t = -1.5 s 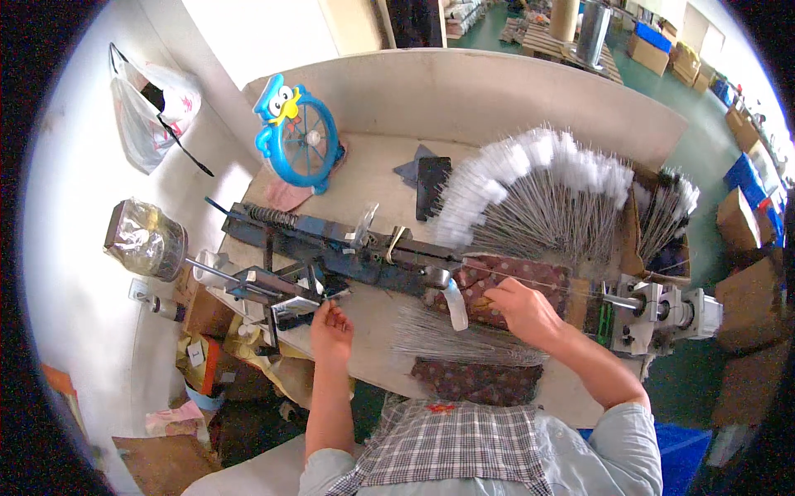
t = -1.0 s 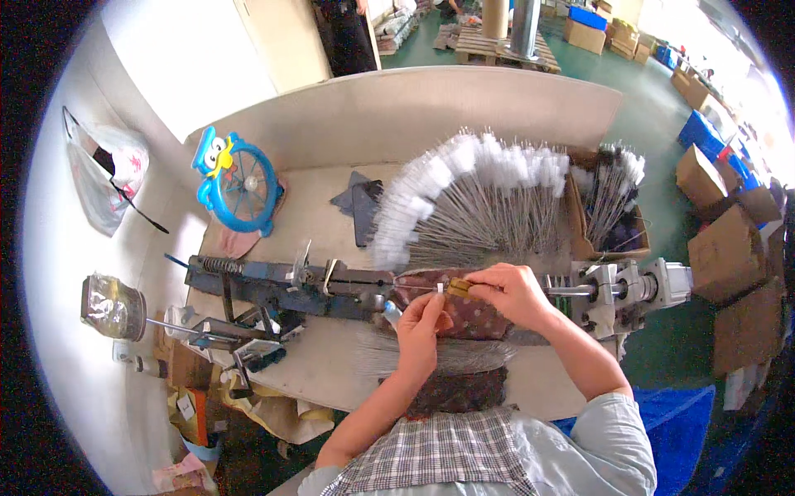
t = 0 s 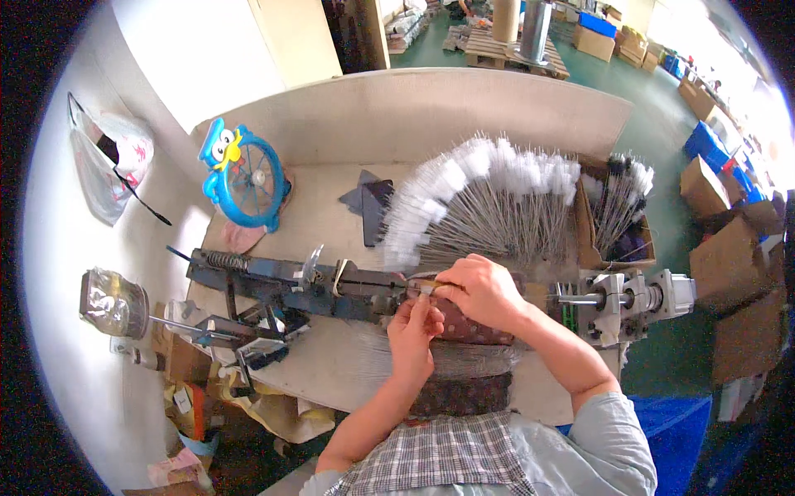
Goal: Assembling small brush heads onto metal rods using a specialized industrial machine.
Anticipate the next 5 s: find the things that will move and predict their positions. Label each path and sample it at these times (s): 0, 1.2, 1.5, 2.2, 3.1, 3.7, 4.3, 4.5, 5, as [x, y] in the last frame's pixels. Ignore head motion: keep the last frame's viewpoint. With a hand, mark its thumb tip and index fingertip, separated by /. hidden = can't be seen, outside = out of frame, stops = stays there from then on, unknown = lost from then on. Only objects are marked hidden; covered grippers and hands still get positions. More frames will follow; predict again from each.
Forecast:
small yellow comb block: [445, 286] [437, 297] hidden hidden hidden hidden [435, 302] stops
tuft of white bristles: [425, 291] [421, 293] [419, 293] [425, 294] [423, 292] [427, 294] [443, 290] stops
left hand: [420, 299]/[429, 303] [423, 298]/[423, 291] [419, 300]/[421, 293] [417, 297]/[423, 294] [424, 299]/[421, 294] [405, 298]/[419, 291] [402, 334]/[407, 317] [304, 354]/[313, 354] [242, 375]/[256, 375]
right hand: [441, 291]/[442, 282] [446, 307]/[441, 290] [439, 308]/[430, 289] [441, 305]/[439, 283] [440, 309]/[435, 290] [467, 311]/[464, 300] [493, 346]/[486, 333] [495, 362]/[485, 354] [526, 363]/[523, 357]

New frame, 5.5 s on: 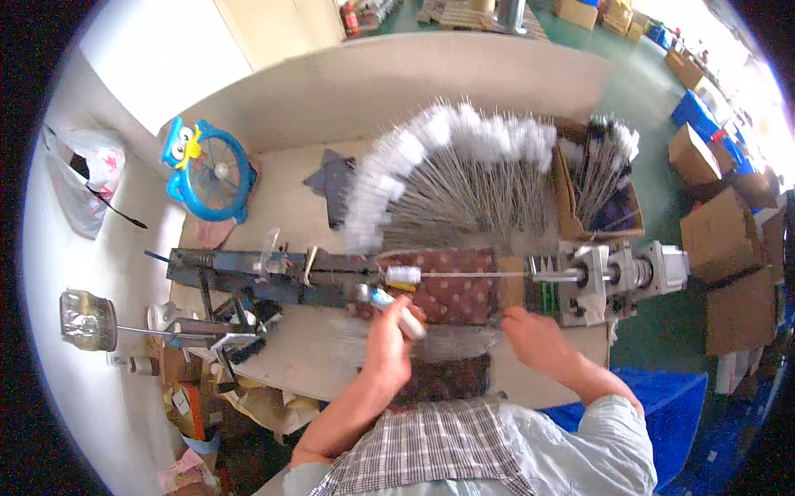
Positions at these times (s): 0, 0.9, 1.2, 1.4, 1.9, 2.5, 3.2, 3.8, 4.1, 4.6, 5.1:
small yellow comb block: [401, 286] [401, 286] [401, 286] [401, 286] hidden hidden hidden [395, 286] [409, 299] [418, 308] [446, 279]
white lever handle: [400, 315] [323, 309] [323, 309] [323, 309] [323, 309] [323, 309] [379, 308] [371, 303] [370, 310] stops
metal wire brush rod: [460, 274] [522, 260] [524, 229] [494, 229] [398, 230] hidden hidden hidden hidden hidden hidden
tuft of white bristles: [402, 274] hidden hidden hidden [363, 226] hidden hidden hidden hidden hidden hidden
metal wire brush rod: hidden hidden hidden hidden hidden [490, 273] [474, 269] [464, 272] stops
tuft of white bristles: hidden hidden hidden hidden hidden hidden hidden hidden hidden [273, 325] [425, 278]
left hand: [401, 302]/[407, 305] [514, 282]/[514, 263] [489, 244]/[487, 246] [476, 227]/[475, 228] [441, 246]/[440, 243] [363, 319]/[365, 313] [391, 303]/[380, 312] [398, 311]/[386, 309] [282, 324]/[292, 325] [274, 331]/[280, 333] [424, 283]/[432, 283]
right hand: [514, 337]/[512, 329] [632, 308]/[623, 302] [600, 275]/[590, 259] [526, 252]/[520, 247] [520, 272]/[515, 268] [393, 285]/[395, 280] [382, 271]/[388, 265] [413, 291]/[405, 280] [424, 305]/[415, 294] [436, 309]/[421, 295] [463, 281]/[460, 268]

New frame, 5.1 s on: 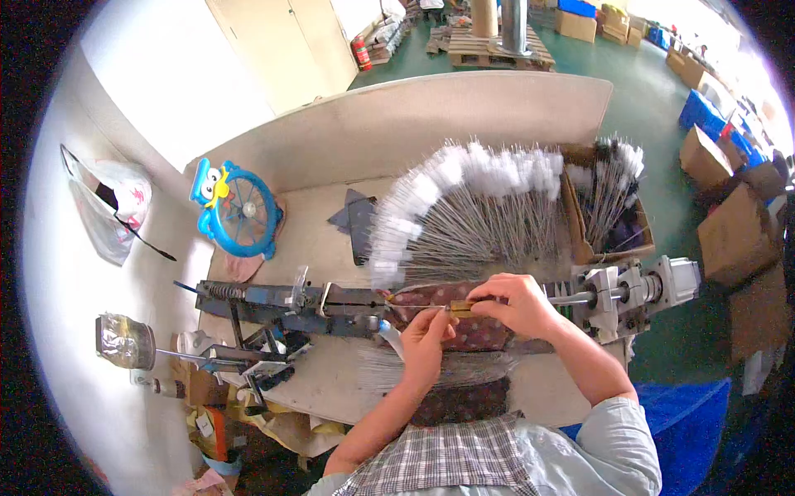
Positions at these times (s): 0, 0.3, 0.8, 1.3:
small yellow comb block: [462, 309] [454, 311] [427, 303] [411, 315]
tuft of white bristles: [443, 309] [406, 302] [412, 304] [397, 304]
left hand: [443, 313]/[450, 312] [413, 312]/[420, 311] [407, 310]/[419, 316] [384, 311]/[404, 304]
right hand: [478, 310]/[475, 298] [467, 313]/[465, 301] [424, 302]/[426, 293] [404, 317]/[406, 295]

